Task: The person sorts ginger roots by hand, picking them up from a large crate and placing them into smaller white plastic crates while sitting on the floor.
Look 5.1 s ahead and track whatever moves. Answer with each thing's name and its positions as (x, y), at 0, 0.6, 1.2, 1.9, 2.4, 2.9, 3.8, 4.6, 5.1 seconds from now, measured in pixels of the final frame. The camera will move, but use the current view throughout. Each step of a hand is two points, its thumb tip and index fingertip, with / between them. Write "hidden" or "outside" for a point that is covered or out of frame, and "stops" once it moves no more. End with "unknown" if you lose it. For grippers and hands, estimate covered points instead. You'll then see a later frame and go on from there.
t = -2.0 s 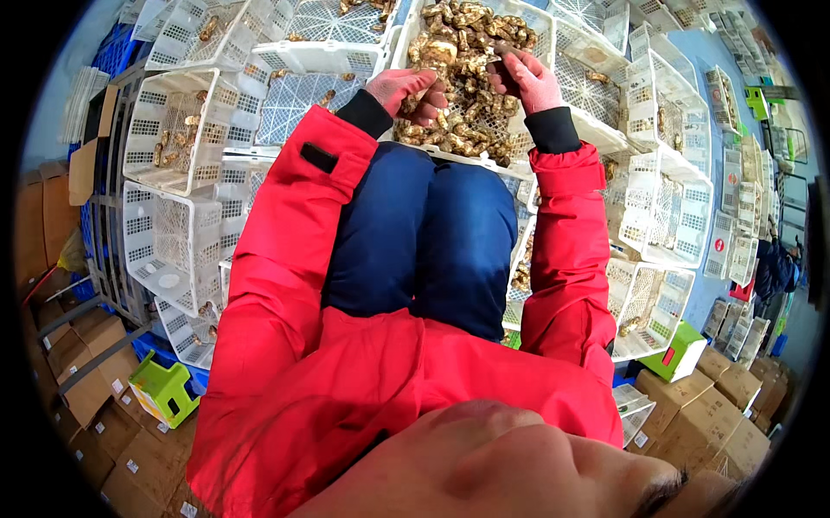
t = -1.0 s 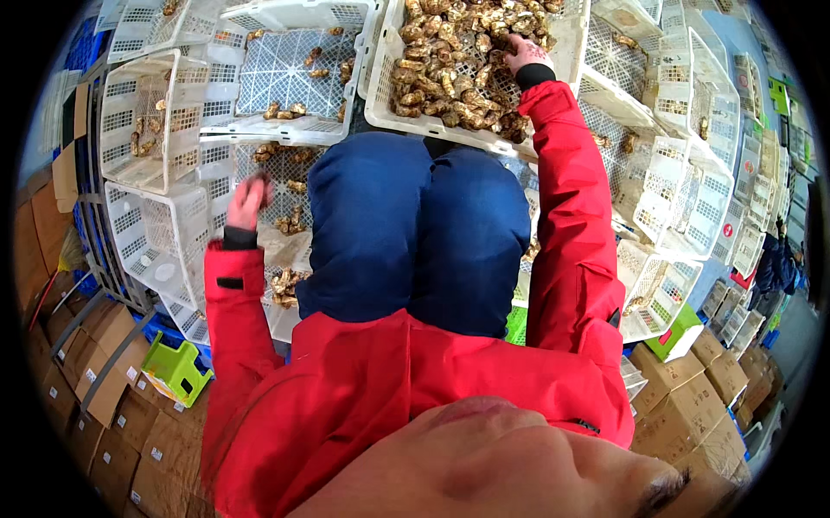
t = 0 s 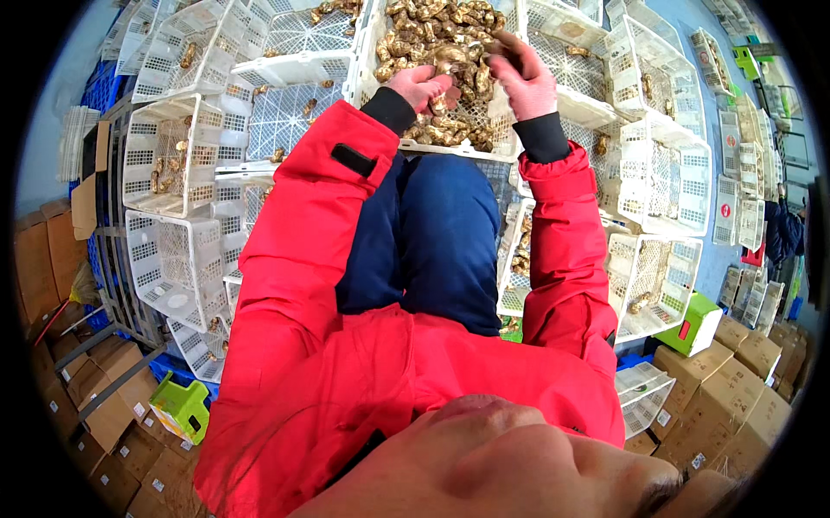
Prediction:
large brown-capped root with pale stem: (450, 61) (440, 68) (420, 62) (400, 54) (413, 48) (423, 70) (449, 79) (435, 47) (447, 56)
left hand: (447, 74)/(451, 78) (449, 80)/(455, 81) (412, 45)/(432, 46) (403, 48)/(419, 55) (413, 45)/(435, 50) (428, 65)/(442, 70) (441, 79)/(453, 83) (439, 44)/(454, 58) (437, 55)/(461, 58)
right hand: (496, 62)/(500, 36) (459, 44)/(454, 28) (472, 78)/(445, 84) (454, 87)/(447, 84) (437, 84)/(427, 72) (435, 96)/(428, 85) (507, 60)/(512, 51) (468, 83)/(473, 69) (496, 34)/(467, 23)

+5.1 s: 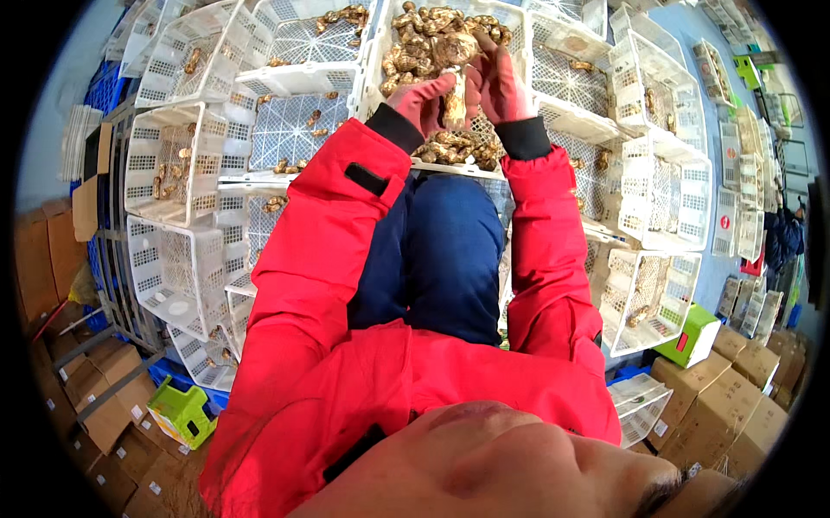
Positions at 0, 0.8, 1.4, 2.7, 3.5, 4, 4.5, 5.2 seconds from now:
large brown-capped root with pale stem: (454, 75) (432, 74) (587, 122) (640, 277) hidden hidden hidden hidden
stubby dark-capped root: hidden hidden hidden hidden (416, 84) (465, 75) (461, 88) (451, 100)
left hand: (444, 74)/(468, 77) (438, 65)/(457, 74) (460, 89)/(467, 94) (404, 54)/(415, 56) (349, 60)/(359, 53) (428, 65)/(431, 61) (440, 63)/(434, 64) (445, 77)/(449, 66)
right hand: (504, 53)/(474, 41) (499, 84)/(485, 80) (572, 144)/(561, 137) (655, 275)/(649, 267) (410, 92)/(429, 86) (490, 88)/(476, 84) (458, 107)/(463, 91) (464, 109)/(449, 104)

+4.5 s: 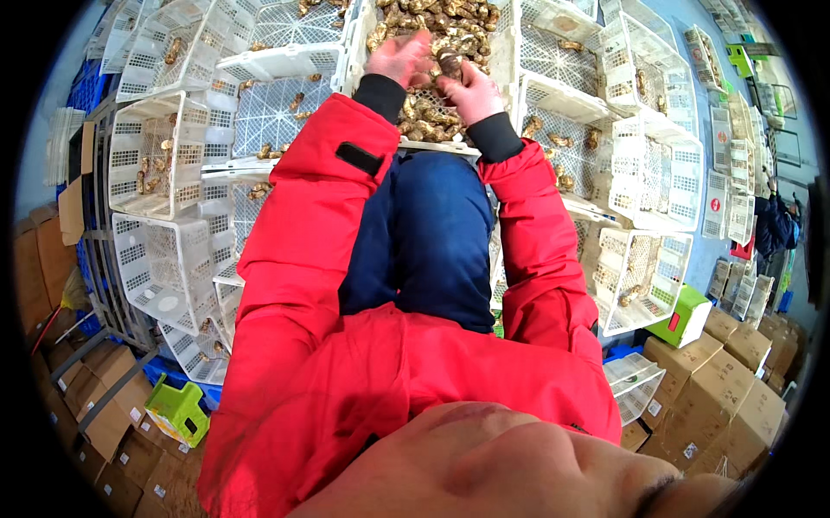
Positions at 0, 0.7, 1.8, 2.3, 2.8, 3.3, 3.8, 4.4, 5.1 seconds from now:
stubby dark-capped root: (447, 63) (437, 76) (444, 70) (434, 64) (223, 242) (176, 300) hidden hidden hidden
slender tan root: hidden hidden hidden hidden hidden hidden (417, 54) (456, 53) (450, 73)
left hand: (425, 39)/(419, 41) (431, 52)/(435, 42) (434, 50)/(446, 32) (411, 45)/(412, 38) (207, 226)/(221, 232) (172, 295)/(171, 294) (197, 156)/(209, 148) (438, 77)/(436, 60) (439, 69)/(454, 85)
right hand: (445, 83)/(449, 67) (451, 84)/(435, 80) (456, 79)/(452, 51) (464, 72)/(467, 54) (430, 64)/(434, 61) (412, 52)/(425, 45) (404, 62)/(422, 55) (498, 55)/(478, 65) (468, 67)/(461, 51)

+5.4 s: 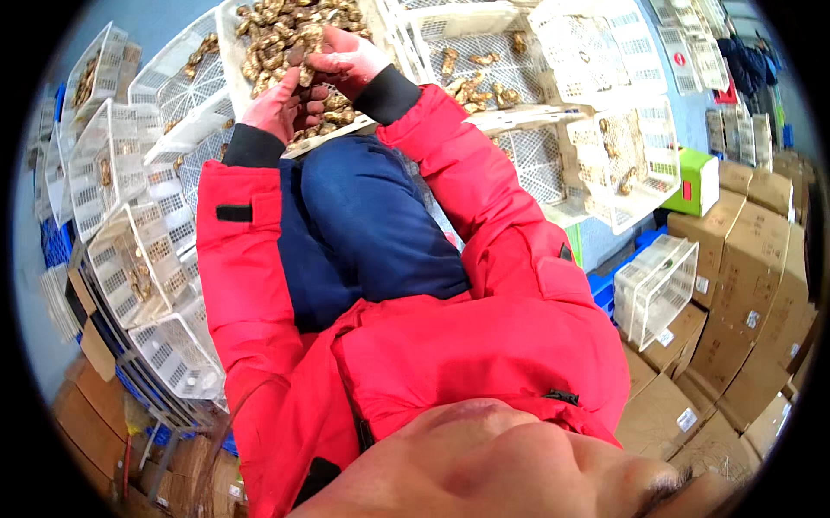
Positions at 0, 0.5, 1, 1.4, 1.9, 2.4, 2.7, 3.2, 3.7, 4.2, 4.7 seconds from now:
slender tan root: (309, 54) (417, 63) (252, 67) (197, 98) hidden hidden hidden hidden hidden hidden hidden
small pale root: hidden hidden hidden hidden hidden (312, 47) (303, 43) (301, 40) (308, 41) (276, 52) (194, 130)
left hand: (292, 67)/(319, 75) (278, 64)/(298, 62) (254, 82)/(268, 79) (190, 117)/(195, 111) (196, 96)/(213, 85) (217, 93)/(232, 76) (230, 82)/(245, 69) (252, 71)/(267, 63) (255, 68)/(267, 60) (282, 45)/(276, 37) (204, 129)/(207, 114)
right hand: (317, 57)/(306, 34) (425, 62)/(416, 45) (304, 42)/(292, 35) (318, 64)/(320, 60) (312, 72)/(319, 63) (309, 59)/(314, 45) (307, 38)/(307, 30) (308, 39)/(296, 23) (318, 41)/(306, 26) (299, 21)/outside (330, 21)/(327, 16)

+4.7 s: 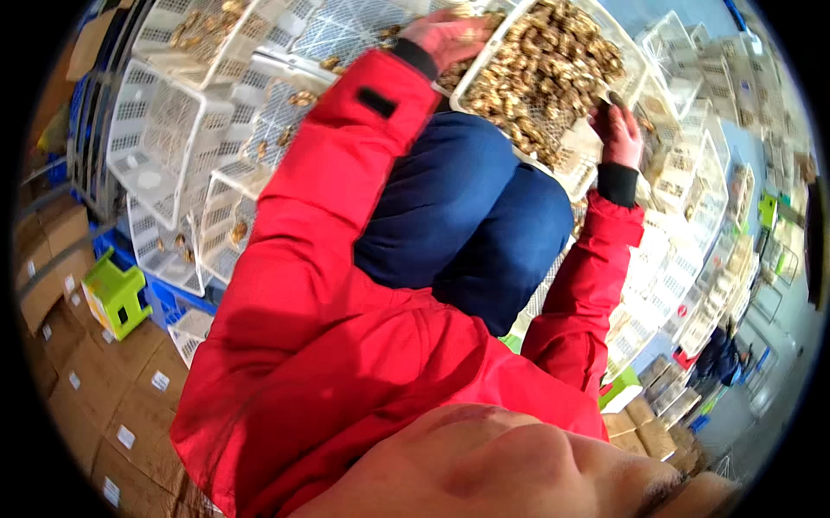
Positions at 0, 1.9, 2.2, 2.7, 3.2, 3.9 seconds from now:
small pale root: (462, 12) (372, 69) (367, 70) (383, 80) hidden hidden
large mottled broad-capped root: hidden (533, 39) (533, 61) (568, 88) (593, 78) (590, 61)
left hand: (473, 25)/(482, 19) (383, 74)/(373, 69) (375, 78)/(370, 70) (398, 59)/(393, 52) (596, 82)/(598, 86) (589, 76)/(597, 77)
right hand: (616, 110)/(611, 98) (541, 50)/(536, 49) (544, 78)/(543, 69) (572, 112)/(580, 88) (625, 123)/(632, 103) (593, 114)/(584, 108)

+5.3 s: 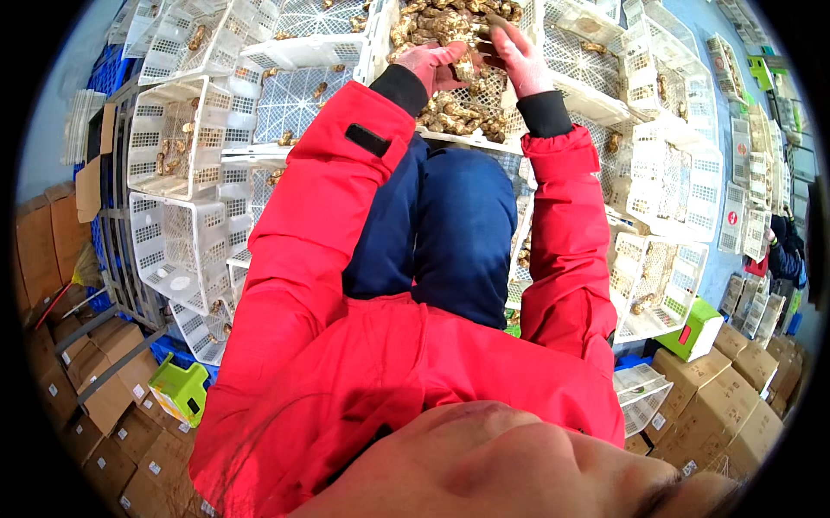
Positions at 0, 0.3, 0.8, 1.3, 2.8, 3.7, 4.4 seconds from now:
large mottled broad-capped root: (456, 47) (477, 57) (435, 31) (490, 54) (495, 49) (575, 94) hidden
left hand: (457, 45)/(466, 47) (475, 50)/(488, 59) (430, 31)/(444, 32) (465, 44)/(484, 50) (487, 44)/(495, 65) (433, 33)/(444, 37) (360, 31)/(373, 27)
right hand: (503, 35)/(492, 22) (500, 22)/(494, 12) (497, 76)/(483, 68) (487, 71)/(489, 62) (516, 74)/(487, 74) (557, 104)/(551, 106) (443, 61)/(448, 52)

